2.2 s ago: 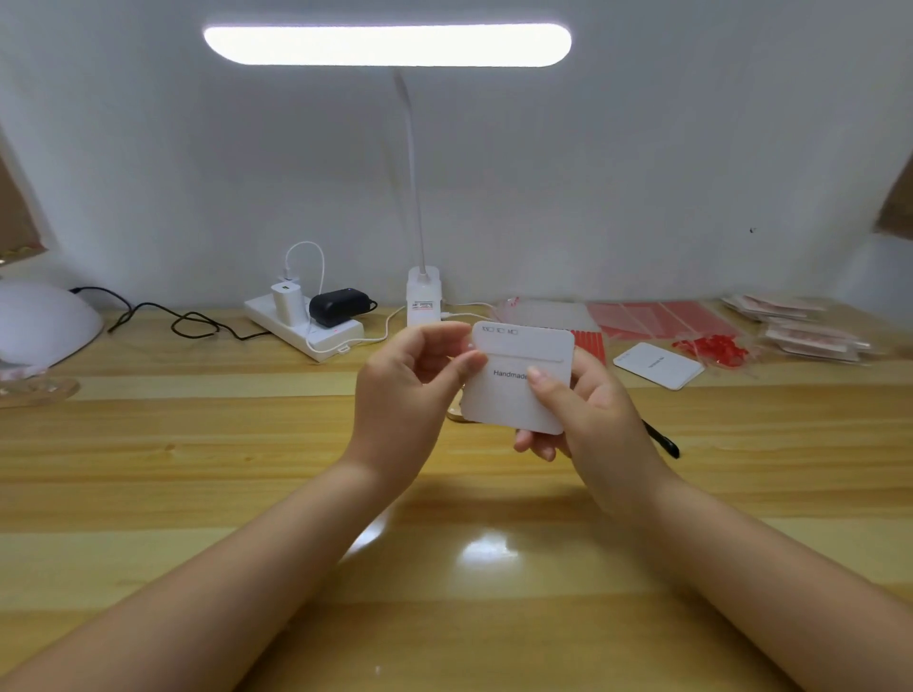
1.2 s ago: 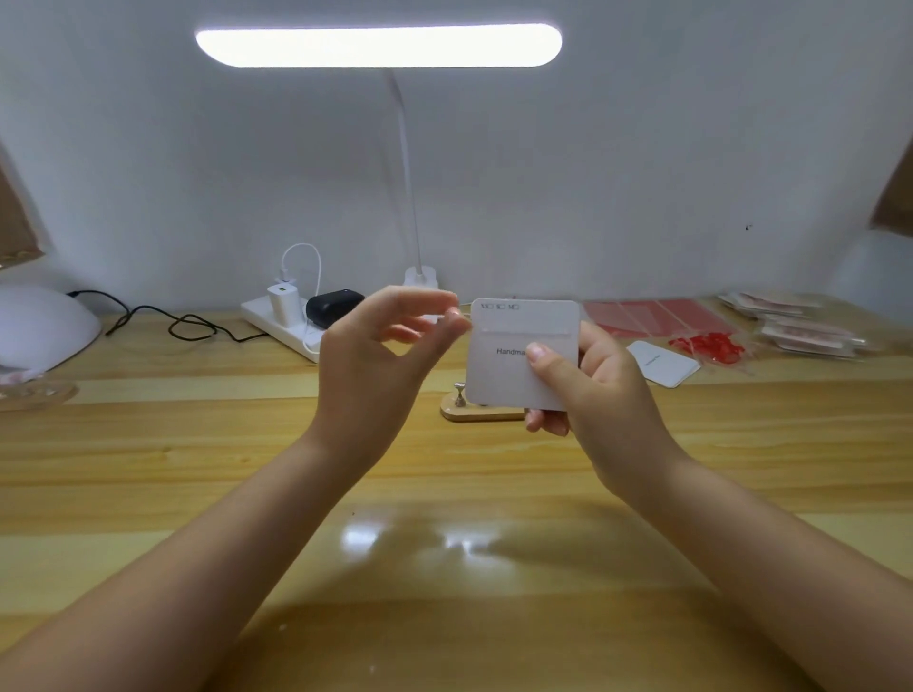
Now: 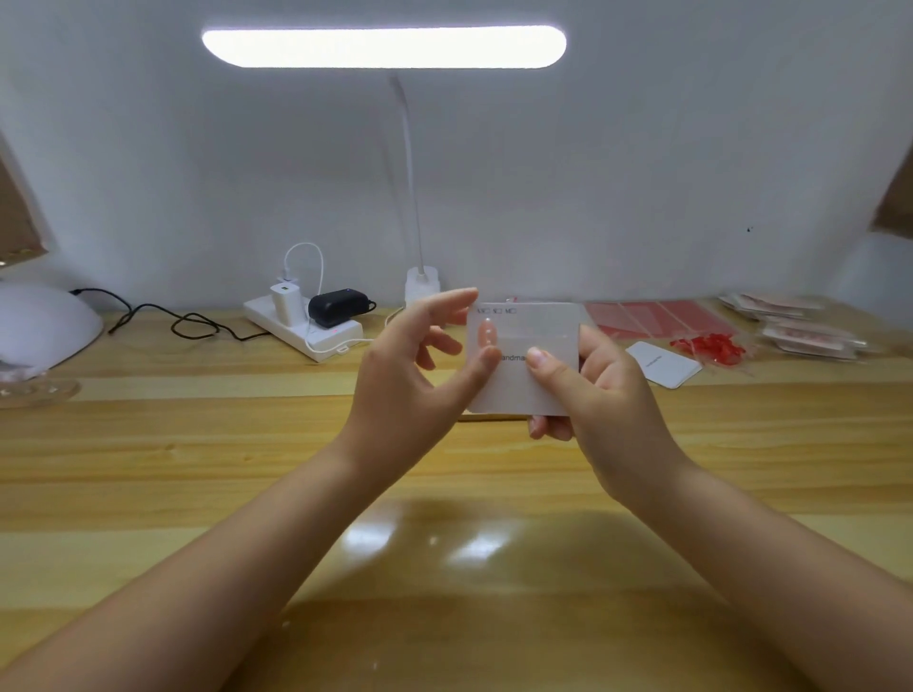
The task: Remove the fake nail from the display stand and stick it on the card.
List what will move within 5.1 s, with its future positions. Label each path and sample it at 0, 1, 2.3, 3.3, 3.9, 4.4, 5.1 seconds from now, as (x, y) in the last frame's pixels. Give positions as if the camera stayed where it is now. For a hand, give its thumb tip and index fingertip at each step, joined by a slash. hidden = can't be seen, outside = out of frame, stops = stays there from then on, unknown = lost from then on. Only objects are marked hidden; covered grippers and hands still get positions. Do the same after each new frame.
white printed nail card: (522, 360) (522, 367) (515, 382) (508, 389) (511, 406) (509, 467) (511, 470)
large pink fake nail: (486, 332) (485, 343) (481, 361) (476, 367) (475, 391) (478, 452) (479, 453)
left hand: (499, 345)/(478, 288) (486, 345)/(489, 335) (491, 355)/(498, 372) (482, 363)/(488, 372) (506, 454)/(492, 365) (502, 502)/(497, 430) (479, 405)/(463, 355)
right hand: (527, 351)/(516, 337) (525, 359)/(513, 345) (517, 374)/(503, 359) (514, 384)/(508, 380) (514, 397)/(520, 407) (561, 363)/(555, 401) (519, 403)/(525, 423)

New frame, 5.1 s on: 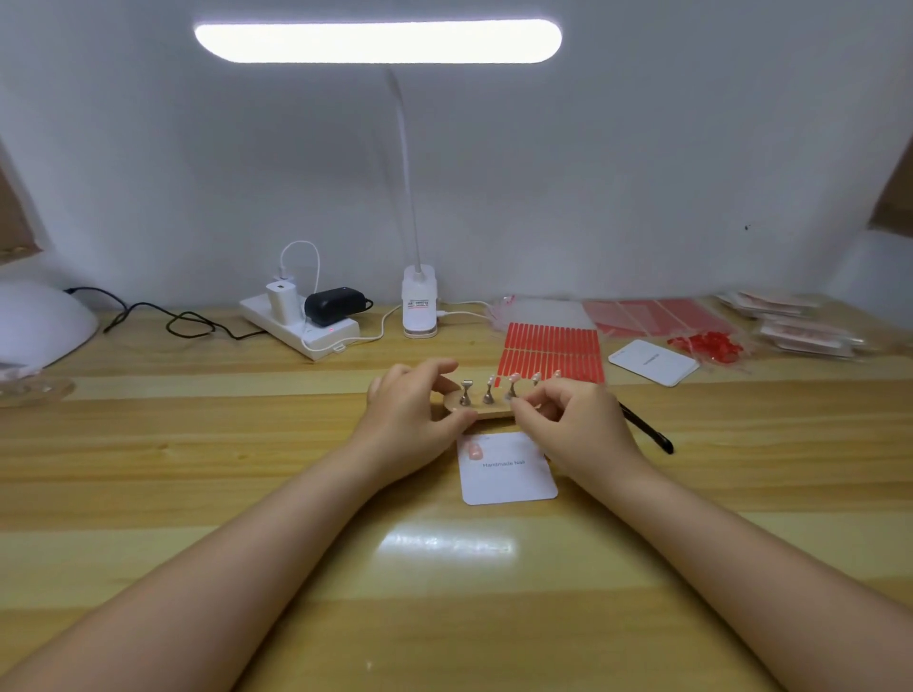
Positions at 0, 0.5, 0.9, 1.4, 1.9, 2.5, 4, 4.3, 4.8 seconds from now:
wooden nail display base: (504, 404) (519, 415) (507, 408) (490, 413) stops
pink fake nail: (491, 381) (512, 397) (519, 383) (508, 391) (463, 378) hidden (489, 395) stops
metal nail holder peg: (488, 395) (510, 409) (515, 397) (508, 402) (507, 398) (488, 394) hidden hidden hidden
left hand: (475, 403)/(460, 353) (506, 432)/(485, 375) (471, 402)/(457, 362) (509, 409)/(498, 391) (459, 368)/(462, 388) (445, 377)/(450, 398) (489, 392)/(488, 397) (492, 392)/(495, 389) (497, 399)/(492, 391)
right hand: (515, 401)/(521, 421) (505, 405)/(499, 410) (514, 392)/(513, 396) (512, 407)/(502, 402) (507, 408)/(506, 407) (480, 384)/(489, 401) (502, 404)/(485, 410) (498, 394)/(491, 402) (495, 389)/(495, 411)

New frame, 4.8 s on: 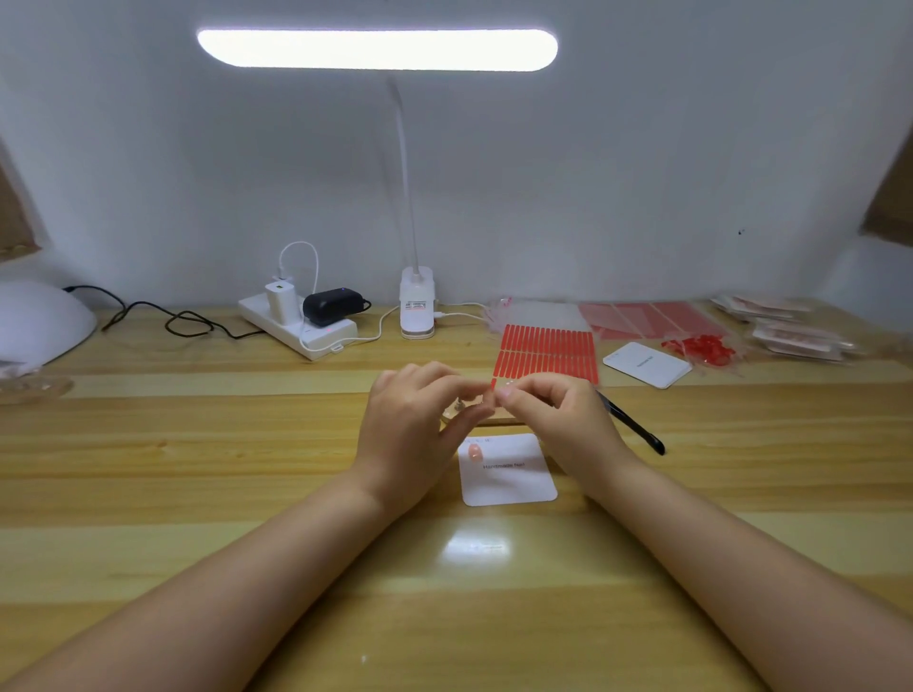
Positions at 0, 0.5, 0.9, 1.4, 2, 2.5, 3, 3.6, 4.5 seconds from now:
white printed nail card: (506, 468) (504, 467) (498, 463) (488, 436) (499, 398) stops
large pink fake nail: (475, 452) (474, 450) (468, 447) (456, 421) (470, 379) hidden hidden hidden (462, 381)
pink fake nail: (491, 395) (480, 389) (472, 385) (462, 379) (464, 369) (474, 376) (471, 377) (475, 386) (478, 379)
left hand: (492, 400)/(487, 392) (480, 407)/(472, 396) (469, 407)/(469, 401) (454, 383)/(459, 369) (457, 373)/(458, 359) (466, 371)/(466, 365) (465, 370)/(459, 370) (468, 383)/(460, 388) (472, 369)/(457, 338)
right hand: (490, 390)/(491, 411) (517, 500)/(507, 425) (514, 499)/(515, 429) (492, 466)/(495, 421) (493, 408)/(490, 383) (484, 410)/(482, 394) (482, 412)/(478, 399) (482, 413)/(475, 397) (484, 408)/(481, 387)

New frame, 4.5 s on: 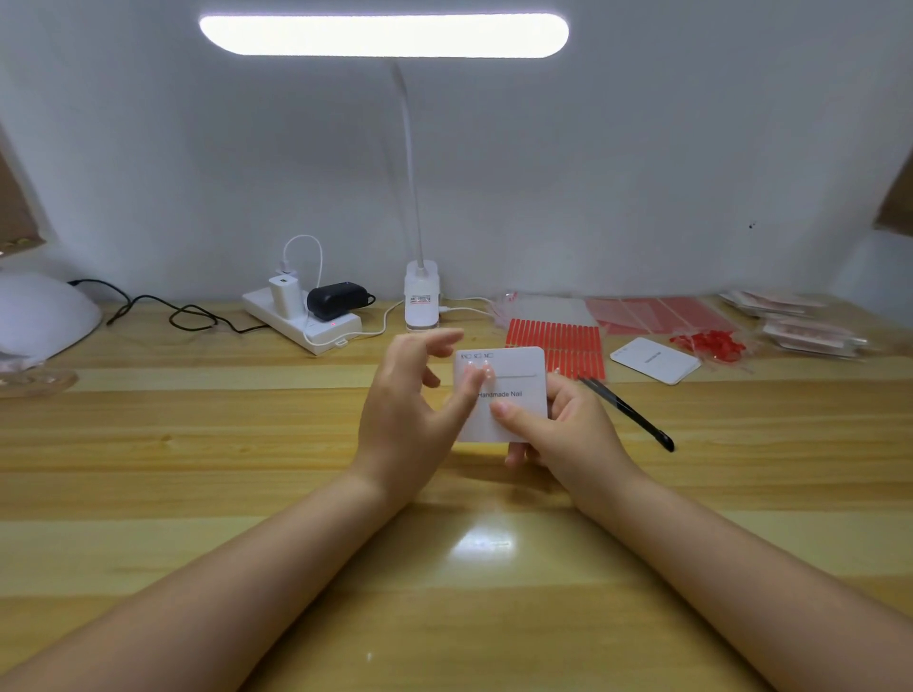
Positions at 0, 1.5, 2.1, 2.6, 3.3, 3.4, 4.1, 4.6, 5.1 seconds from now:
left hand: (478, 364)/(464, 332) (477, 376)/(469, 375) (478, 354)/(490, 381) (490, 381)/(463, 340) (479, 378)/(484, 362) (481, 380)/(486, 364) (491, 380)/(491, 369) (480, 374)/(495, 377) (479, 373)/(493, 386)

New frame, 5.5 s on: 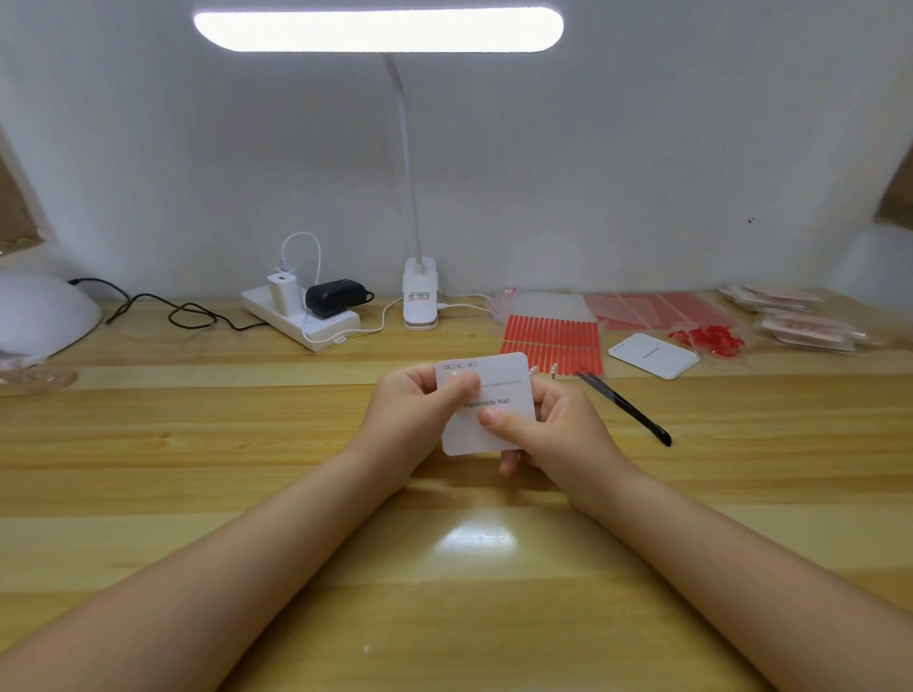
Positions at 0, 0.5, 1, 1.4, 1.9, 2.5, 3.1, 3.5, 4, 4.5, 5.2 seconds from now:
white printed nail card: (486, 404) (491, 399) (487, 399) (477, 404) (489, 467) (498, 465) stops
wooden nail display base: hidden hidden hidden hidden (509, 398) (508, 400) (519, 408) (509, 401) (487, 409) stops
pink fake nail: (474, 382) (475, 377) (474, 379) (464, 387) (483, 449) stops
pink fake nail: hidden hidden hidden hidden (508, 372) (508, 373) (533, 381) (528, 374) (498, 387) (481, 381) (469, 385)
metal nail holder peg: hidden hidden hidden hidden (487, 389) (486, 390) (510, 402) (492, 392) stops
metal nail holder peg: hidden hidden hidden hidden (508, 386) (508, 386) (530, 394) (528, 385) (505, 394) (494, 392) (513, 396)
left hand: (476, 375)/(487, 376) (469, 370)/(486, 383) (477, 373)/(489, 373) (463, 377)/(461, 350) (492, 434)/(492, 432) (468, 398)/(448, 348) (501, 421)/(477, 353) (472, 395)/(454, 343) (504, 404)/(497, 380) (478, 376)/(482, 385) (469, 375)/(472, 389)
right hand: (480, 413)/(477, 389) (483, 407)/(479, 385) (482, 408)/(477, 385) (495, 379)/(498, 382) (551, 361)/(561, 400) (531, 382)/(534, 402) (523, 387)/(523, 405) (525, 384)/(526, 393) (504, 393)/(496, 387) (501, 400)/(492, 393) (513, 388)/(519, 404)

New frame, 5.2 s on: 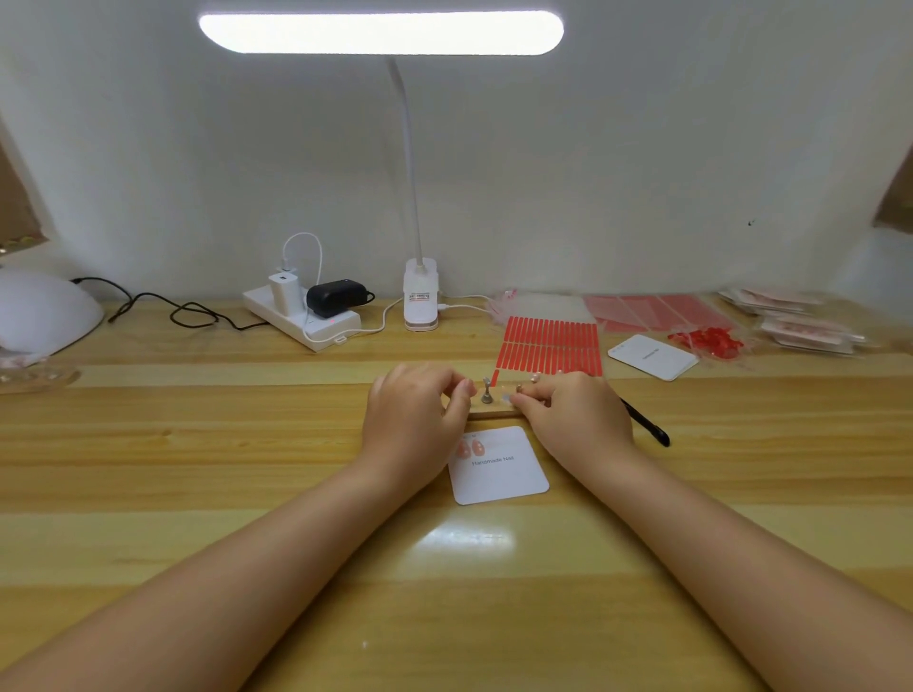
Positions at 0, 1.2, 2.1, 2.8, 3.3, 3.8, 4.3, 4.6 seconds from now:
white printed nail card: (498, 464) (498, 464) (498, 464) (489, 453) (488, 431) (490, 400) stops
pink fake nail: (478, 447) (478, 447) (478, 447) (476, 436) (474, 413) hidden hidden hidden
pink fake nail: (468, 385) (483, 394) (473, 397) (464, 383) (458, 374) (476, 370) (485, 377) (486, 380)
left hand: (468, 375)/(471, 389) (482, 383)/(482, 406) (482, 391)/(471, 392) (466, 388)/(458, 384) (463, 375)/(460, 367) (473, 370)/(470, 358) (475, 383)/(479, 366) (479, 382)/(482, 369)
right hand: (512, 388)/(518, 404) (486, 404)/(475, 402) (500, 474)/(509, 420) (489, 483)/(507, 416) (491, 460)/(501, 405) (494, 403)/(485, 381) (489, 404)/(478, 379) (489, 404)/(476, 377)

